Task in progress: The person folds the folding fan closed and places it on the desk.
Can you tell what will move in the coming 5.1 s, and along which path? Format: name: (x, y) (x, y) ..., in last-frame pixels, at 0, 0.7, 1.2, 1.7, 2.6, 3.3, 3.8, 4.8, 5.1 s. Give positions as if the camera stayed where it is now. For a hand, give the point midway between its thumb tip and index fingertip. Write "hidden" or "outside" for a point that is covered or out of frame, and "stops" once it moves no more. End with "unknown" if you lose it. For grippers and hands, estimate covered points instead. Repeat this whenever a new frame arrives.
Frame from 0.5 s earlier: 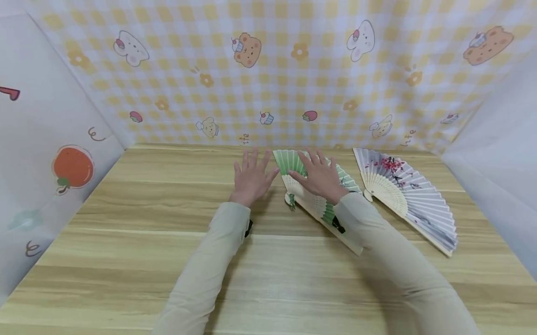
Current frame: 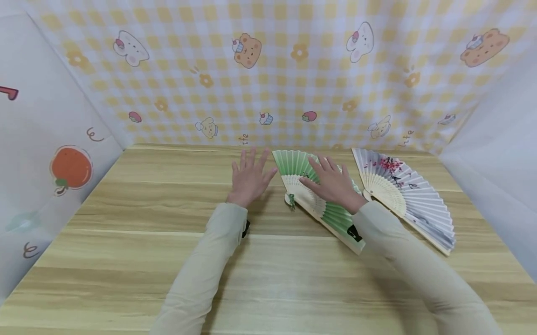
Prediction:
green folding fan: (315, 194) (315, 194) (315, 194) (315, 194) (315, 194) (315, 194) (315, 194) (331, 191) (330, 190)
left hand: (269, 158) (272, 165) (284, 176) (288, 186) (293, 192) (292, 196) (291, 198) stops
right hand: (303, 168) (324, 184) (341, 201) (357, 212) (369, 217) (373, 221) stops

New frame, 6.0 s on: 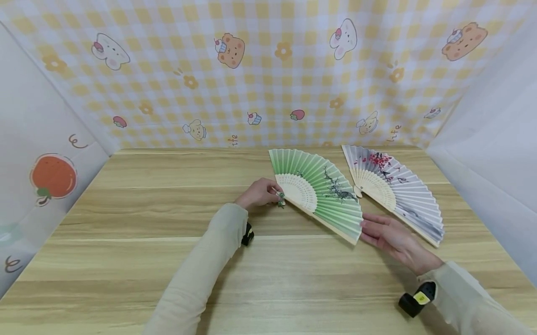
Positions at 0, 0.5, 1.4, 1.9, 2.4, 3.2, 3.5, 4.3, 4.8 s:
green folding fan: (315, 186) (316, 186) (314, 184) (310, 183) (306, 183) (291, 183) (285, 184) (273, 187) (268, 189)
left hand: (279, 199) (279, 198) (276, 201) (275, 202) (272, 203) (262, 210) (258, 212) (249, 219) (248, 225)
right hand: (361, 220) (359, 220) (359, 221) (355, 223) (355, 222) (345, 217) (343, 214) (334, 210) (331, 208)

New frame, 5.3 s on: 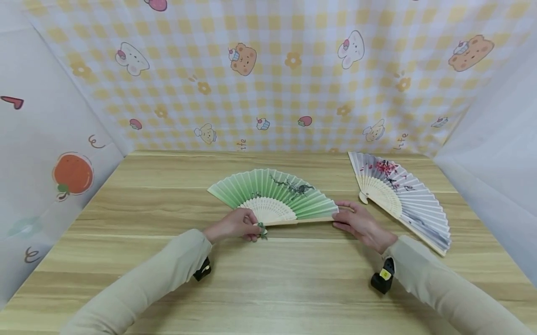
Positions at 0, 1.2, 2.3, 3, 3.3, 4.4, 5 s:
left hand: (256, 231) (224, 202) (219, 184) (221, 186) stops

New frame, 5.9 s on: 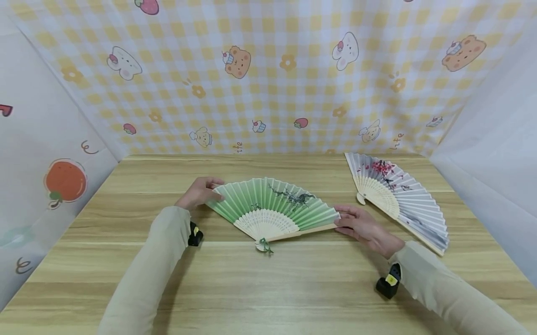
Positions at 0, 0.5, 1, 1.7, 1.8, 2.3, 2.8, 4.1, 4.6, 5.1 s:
green folding fan: (269, 207) (271, 205) (271, 204) (272, 201) (273, 202) (276, 198) (281, 195) (283, 178) (285, 180) (284, 185)
left hand: (219, 191) (218, 190) (218, 191) (218, 192) (218, 192) (216, 194) (217, 195) (209, 181) (213, 178) (213, 178)
right hand: (334, 216) (338, 216) (340, 214) (341, 213) (341, 212) (344, 204) (350, 196) (357, 181) stops

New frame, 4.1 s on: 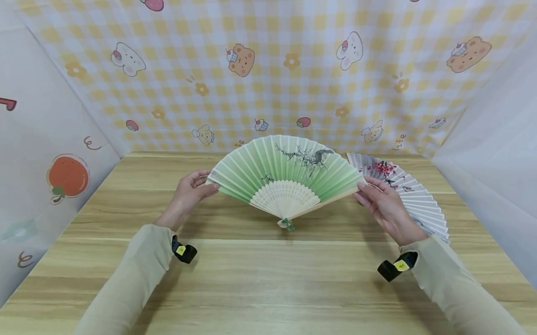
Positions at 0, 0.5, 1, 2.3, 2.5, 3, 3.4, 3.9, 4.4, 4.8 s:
green folding fan: (285, 177) (287, 179) (287, 184) (292, 192) (293, 193) (294, 196) stops
left hand: (212, 179) (215, 176) (216, 176) (228, 180) (229, 181) (235, 183) (238, 182) (241, 182) (244, 179) (248, 176)
right hand: (359, 181) (361, 181) (357, 180) (353, 176) (352, 176) (349, 176) (346, 174) (342, 173) (340, 171) (335, 170)

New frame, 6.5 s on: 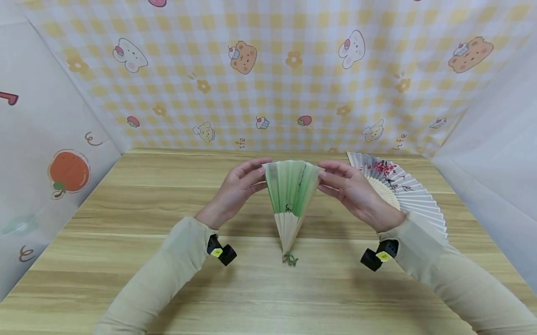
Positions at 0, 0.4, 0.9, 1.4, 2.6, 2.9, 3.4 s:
green folding fan: (289, 200) (290, 202) (289, 204) (287, 206) (286, 210) stops
left hand: (265, 165) (268, 167) (273, 168) (276, 171) (282, 176) stops
right hand: (318, 170) (315, 170) (311, 172) (308, 172) (304, 176) stops

